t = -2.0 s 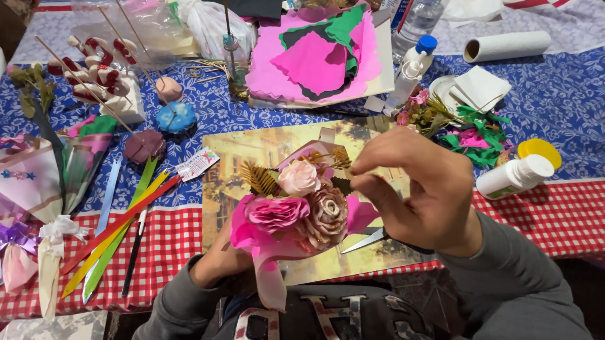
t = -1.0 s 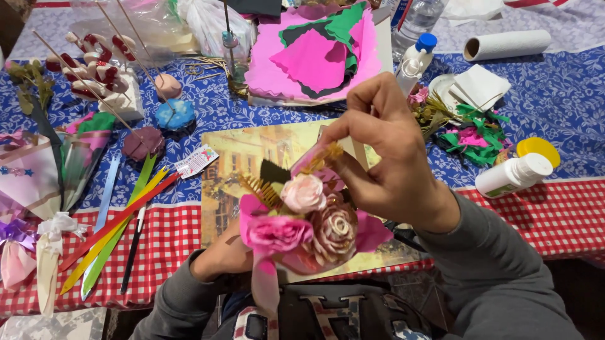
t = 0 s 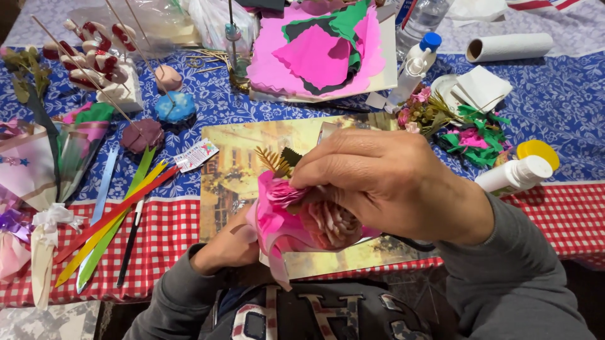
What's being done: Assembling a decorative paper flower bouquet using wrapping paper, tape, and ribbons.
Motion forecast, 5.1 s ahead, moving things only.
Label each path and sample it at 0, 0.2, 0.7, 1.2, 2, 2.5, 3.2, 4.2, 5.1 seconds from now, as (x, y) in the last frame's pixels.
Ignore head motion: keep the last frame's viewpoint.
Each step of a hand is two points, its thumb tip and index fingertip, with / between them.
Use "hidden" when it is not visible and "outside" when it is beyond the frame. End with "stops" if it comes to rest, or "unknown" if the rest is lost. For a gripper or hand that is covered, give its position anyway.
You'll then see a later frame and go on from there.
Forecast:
pink-wrapped flower bouquet: (295, 222) (290, 206) (263, 222) (246, 200) (253, 196) (243, 172) (269, 191) (279, 198) (282, 199)
left hand: (276, 239)/(290, 212) (263, 252)/(274, 214) (266, 245)/(277, 210) (232, 240)/(239, 223) (229, 230)/(239, 217) (267, 232)/(267, 221) (282, 240)/(283, 236) (274, 244)/(280, 230) (285, 248)/(289, 236)
right hand: (322, 188)/(300, 176) (342, 177)/(326, 145) (351, 285)/(276, 189) (402, 191)/(378, 170) (344, 224)/(340, 216) (340, 230)/(337, 224) (307, 181)/(311, 147) (304, 184)/(315, 181) (297, 164)/(303, 161)

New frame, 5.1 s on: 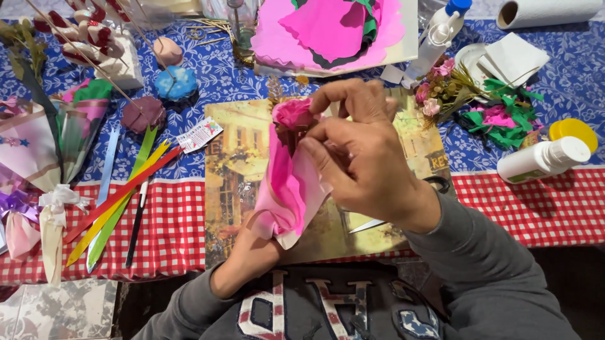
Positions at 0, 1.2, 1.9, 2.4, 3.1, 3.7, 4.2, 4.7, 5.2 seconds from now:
pink-wrapped flower bouquet: (289, 181) (274, 148) (290, 192) (269, 159) (250, 175) (257, 180) (291, 163) (288, 154) (260, 142)
left hand: (293, 231)/(297, 219) (293, 208)/(280, 188) (270, 243)/(276, 234) (264, 243)/(269, 223) (244, 231)/(245, 222) (221, 263)/(227, 262) (281, 225)/(282, 225) (270, 229)/(275, 231) (251, 224)/(264, 221)
right hand: (307, 148)/(314, 145) (290, 215)/(295, 208) (333, 112)/(327, 101) (355, 75)/(344, 84) (367, 201)/(362, 204) (314, 123)/(308, 102) (313, 156)/(323, 139) (336, 88)/(343, 102) (321, 113)/(321, 90)

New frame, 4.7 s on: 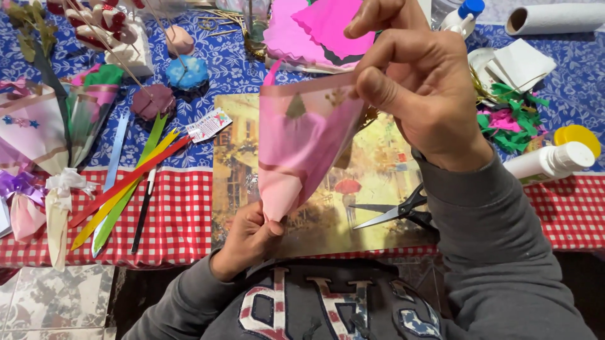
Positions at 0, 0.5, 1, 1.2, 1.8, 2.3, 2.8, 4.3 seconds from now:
pink-wrapped flower bouquet: (298, 151) (272, 136) (280, 137) (290, 142) (255, 150) (262, 155) (269, 187) (254, 152)
left hand: (277, 225)/(281, 228) (259, 219)/(271, 217) (262, 221)/(271, 224) (267, 230)/(277, 228) (244, 215)/(240, 214) (211, 211)/(203, 206) (210, 217)/(208, 210) (232, 214)/(220, 231)
right hand: (361, 84)/(364, 98) (344, 108)/(342, 85) (324, 110)/(345, 93) (333, 122)/(356, 106) (389, 116)/(383, 78) (406, 216)/(396, 186) (404, 229)/(391, 203) (388, 235)/(378, 214)

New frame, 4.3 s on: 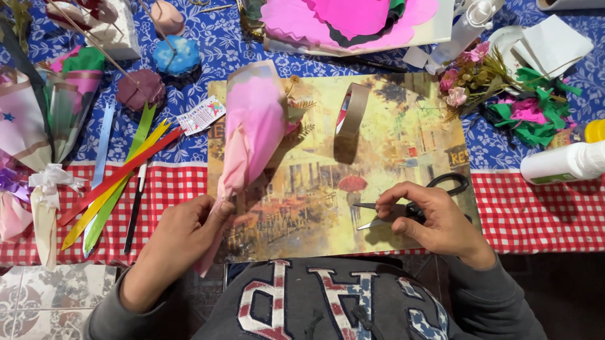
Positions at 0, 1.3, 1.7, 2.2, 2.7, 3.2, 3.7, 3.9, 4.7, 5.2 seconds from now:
pink-wrapped flower bouquet: (246, 146) (229, 114) stops
square white sticker with colorful logo: hidden hidden (236, 86) (313, 138) (339, 142) (321, 171) (313, 189) (311, 193) (303, 202) (299, 205)
square white sticker with colorful logo: hidden hidden hidden (314, 148) (303, 195) (268, 215) stops
left hand: (228, 204)/(217, 221) (209, 109)/(204, 107) (236, 103)/(233, 94) (317, 148)/(316, 128) (300, 194)/(300, 170) (314, 182)/(312, 151) (312, 177)/(313, 170) (314, 180)/(316, 173) (313, 186)/(313, 182) (309, 190)/(310, 186)
right hand: (392, 228)/(381, 204) (389, 224)/(382, 202) (376, 205)/(373, 188) (331, 137)/(327, 127) (342, 144)/(340, 125) (330, 167)/(327, 145) (336, 171)/(326, 172) (336, 173)/(326, 177) (331, 183)/(324, 186) (329, 189)/(322, 191)

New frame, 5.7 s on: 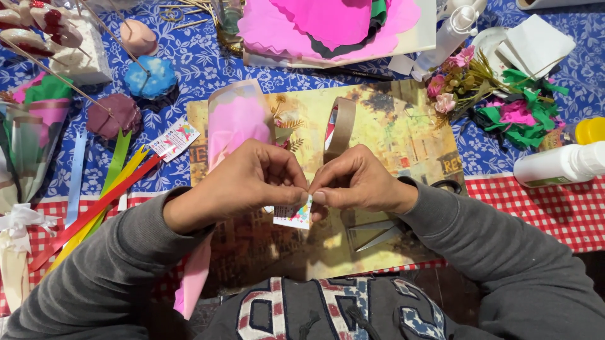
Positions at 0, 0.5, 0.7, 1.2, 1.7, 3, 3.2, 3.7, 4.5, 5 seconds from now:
pink-wrapped flower bouquet: (234, 132) (234, 132) (234, 132) (234, 132) (234, 132) (234, 132) (234, 132) (235, 176) (227, 174) (225, 174)
square white sticker with colorful logo: (293, 212) (292, 212) (300, 208) (293, 201) (317, 164) (264, 65) (267, 57) (268, 103) (274, 62) (272, 59)
left hand: (303, 198)/(301, 193) (299, 199)/(302, 193) (304, 202)/(310, 192) (286, 202)/(286, 194) (293, 167)/(303, 151) (233, 79)/(230, 72) (248, 80)/(242, 80) (255, 101)/(259, 100) (256, 88)/(257, 89) (256, 102)/(264, 93)
right hand: (320, 197)/(312, 198) (319, 196)/(312, 199) (320, 194)/(316, 198) (396, 147)/(390, 146) (400, 77)/(402, 79) (288, 53)/(285, 44) (287, 50)/(280, 44) (279, 94)/(275, 79) (276, 93)/(286, 38) (272, 96)/(280, 40)

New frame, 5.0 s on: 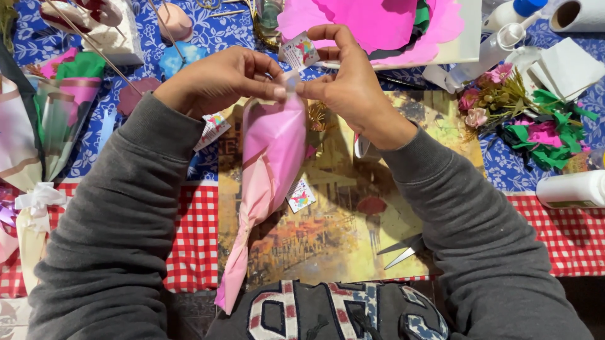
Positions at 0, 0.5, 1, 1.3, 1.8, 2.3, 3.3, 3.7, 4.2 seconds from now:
square white sticker with colorful logo: (300, 53) (299, 50) (308, 34) (287, 110) (286, 115) stops
left hand: (280, 95)/(288, 87) (288, 92)/(285, 97) (291, 91)/(288, 100) (296, 85)/(292, 101) (298, 72)/(289, 103) (301, 77)/(285, 106) (287, 120)/(291, 107) (287, 121)/(291, 101) (289, 123)/(293, 106)
right hand: (296, 90)/(309, 34) (297, 90)/(306, 36) (312, 65)/(329, 17) (298, 93)/(301, 63) (297, 101)/(303, 80) (294, 107)/(302, 88) (297, 100)/(306, 66) (297, 99)/(301, 65) (298, 102)/(300, 69)

